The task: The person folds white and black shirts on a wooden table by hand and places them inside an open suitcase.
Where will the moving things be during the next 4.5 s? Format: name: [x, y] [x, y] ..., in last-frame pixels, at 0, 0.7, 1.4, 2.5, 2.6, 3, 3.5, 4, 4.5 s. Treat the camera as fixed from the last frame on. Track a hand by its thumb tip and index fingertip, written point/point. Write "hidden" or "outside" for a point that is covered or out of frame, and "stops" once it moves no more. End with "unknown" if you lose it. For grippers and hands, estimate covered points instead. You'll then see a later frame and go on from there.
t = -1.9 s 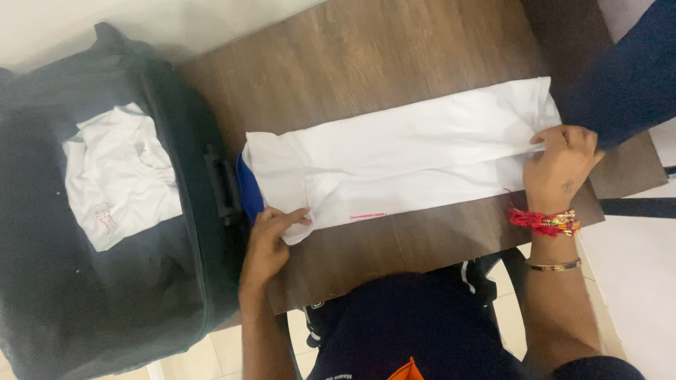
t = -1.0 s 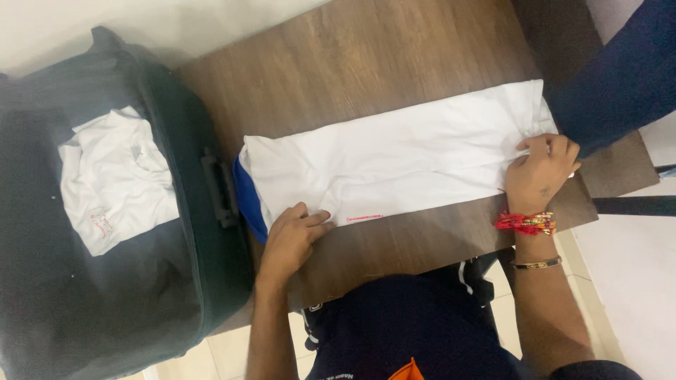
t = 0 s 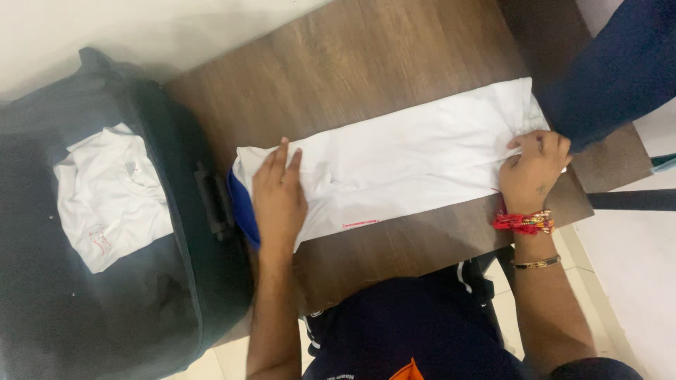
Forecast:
white polo shirt with blue collar: [389, 164] [378, 170] [344, 184] [369, 168] [362, 167] [334, 191] [325, 194] [348, 194] [333, 169]
left hand: [296, 182]/[300, 154] [332, 203]/[303, 169] [349, 178]/[360, 170] [364, 153]/[399, 158] [323, 160]/[362, 159] [309, 194]/[308, 189] [308, 218]/[282, 193] [345, 238]/[335, 210] [300, 195]/[304, 186]
right hand: [523, 160]/[514, 151] [497, 138]/[538, 133] [383, 217]/[396, 177] [421, 162]/[436, 148] [344, 227]/[356, 199] [340, 260]/[345, 233] [376, 183]/[394, 157] [375, 193]/[371, 181] [383, 124]/[377, 124]

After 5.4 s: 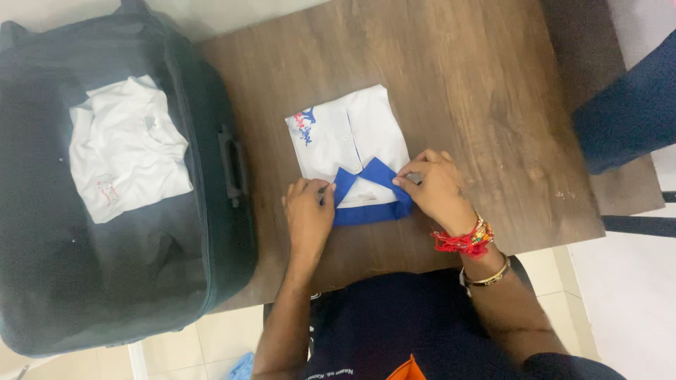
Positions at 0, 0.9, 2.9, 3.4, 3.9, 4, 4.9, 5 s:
white polo shirt with blue collar: [351, 156] [352, 155] [30, 128] [149, 151] [142, 140] stops
left hand: [332, 186]/[326, 184] [322, 191]/[318, 190] outside [174, 182]/[143, 141] [207, 105]/[176, 53] [239, 108]/[212, 52] [587, 188]/[597, 138] [584, 188]/[594, 138]
right hand: [395, 183]/[403, 173] [378, 167]/[399, 162] outside/[35, 92] [178, 130]/[169, 79] [346, 131]/[358, 92] [360, 128]/[375, 89] outside outside

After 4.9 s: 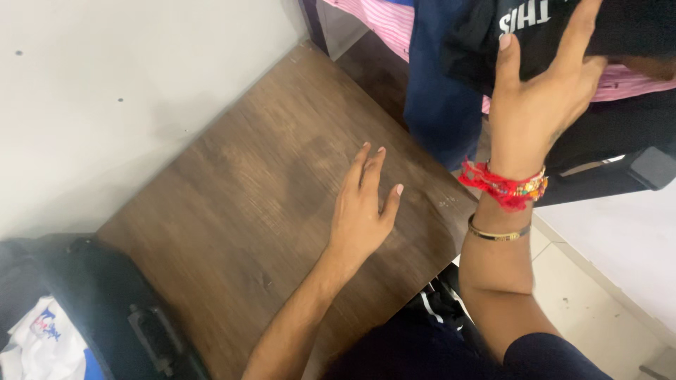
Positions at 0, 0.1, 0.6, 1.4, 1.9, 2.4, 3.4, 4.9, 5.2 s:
black T-shirt with white lettering: [539, 26] [539, 26] [314, 186] [303, 245] [306, 231] [308, 248] [292, 220] [266, 208] [138, 198]
left hand: [400, 188]/[380, 150] [396, 191]/[375, 152] [220, 244]/[197, 227] [376, 339]/[369, 298] [295, 307]/[265, 278] [233, 327]/[232, 291] [174, 293]/[177, 287] [143, 260]/[133, 260] outside
right hand: [514, 58]/[594, 5] [526, 50]/[585, 2] [299, 333]/[292, 324] [339, 192]/[345, 176] [358, 183]/[358, 157] [359, 297]/[342, 280] [384, 144]/[390, 123] [287, 158]/[290, 147] [256, 79]/[242, 63]

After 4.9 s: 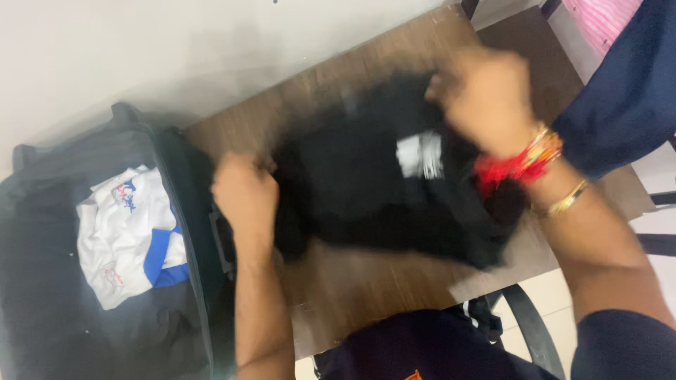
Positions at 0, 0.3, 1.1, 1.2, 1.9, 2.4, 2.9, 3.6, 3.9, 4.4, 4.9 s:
black T-shirt with white lettering: [386, 169] [361, 107] [479, 141] [537, 106] [393, 143] [374, 152] [363, 165] [349, 178] [352, 174] [351, 173] [326, 174]
left hand: [259, 173]/[252, 169] [182, 143]/[162, 124] [310, 115]/[327, 81] [356, 73]/[378, 37] [263, 192]/[257, 174] [349, 230]/[336, 200] [326, 257]/[341, 228] [354, 280]/[371, 247] [361, 277]/[378, 246] [379, 272]/[398, 243] [375, 250]/[376, 216]
right hand: [424, 130]/[431, 120] [523, 32]/[539, 9] [575, 119]/[586, 95] [596, 145]/[609, 110] [340, 280]/[325, 252] [455, 182]/[452, 160] [484, 157]/[485, 142] [441, 128]/[423, 116] [416, 176]/[423, 153] [441, 179]/[457, 167] [371, 144]/[367, 136]

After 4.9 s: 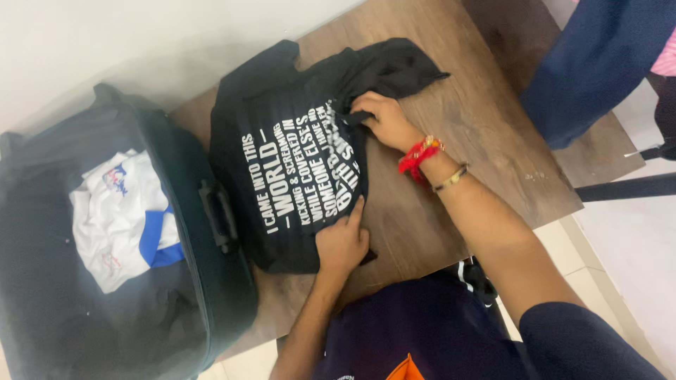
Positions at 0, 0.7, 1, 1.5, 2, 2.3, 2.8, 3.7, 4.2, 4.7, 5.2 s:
black T-shirt with white lettering: [312, 153] [379, 160] [379, 158] [368, 143] [376, 131] [374, 140] [373, 147] [381, 160] [373, 160] [369, 140] [373, 143]
left hand: [363, 230]/[364, 196] [377, 260]/[382, 237] [337, 207]/[314, 180] [335, 181]/[307, 156] [339, 187]/[315, 161] [346, 262]/[340, 224] [313, 296]/[317, 283] [308, 323]/[315, 307] [272, 276]/[275, 259] [233, 153]/[229, 148] [322, 195]/[302, 166]
right hand: [358, 121]/[354, 112] [538, 185]/[578, 187] [403, 180]/[425, 138] [363, 146]/[365, 112] [390, 152]/[397, 124] [452, 190]/[458, 168] [495, 260]/[481, 209] [529, 231]/[520, 209] [540, 212]/[530, 204] [512, 117]/[504, 104] [424, 157]/[433, 120]

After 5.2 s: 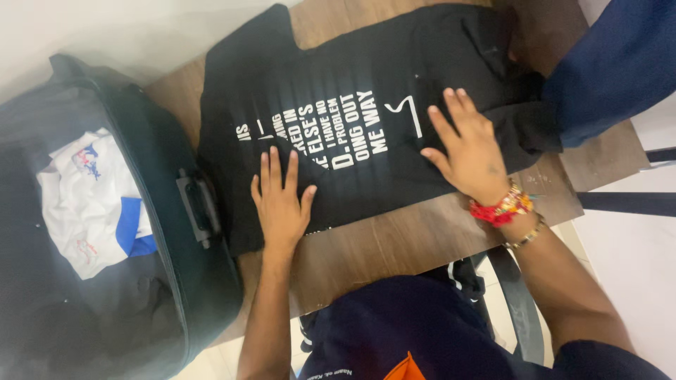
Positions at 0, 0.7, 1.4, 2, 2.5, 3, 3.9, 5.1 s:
black T-shirt with white lettering: [370, 132] [372, 155] [376, 157] [388, 181] [389, 189] [391, 189] [382, 194] [333, 213]
left hand: [314, 186]/[292, 154] [275, 172]/[259, 149] [249, 68]/[236, 57] [268, 263]/[273, 242] [274, 263]/[274, 246] [288, 269]/[267, 248] [307, 229]/[280, 199] [349, 249]/[335, 229]
right hand: [424, 149]/[436, 109] [484, 65]/[495, 45] [521, 32]/[514, 28] [550, 168]/[541, 159] [563, 179]/[552, 164] [567, 173]/[561, 160] [503, 147]/[548, 145] [443, 180]/[462, 166]

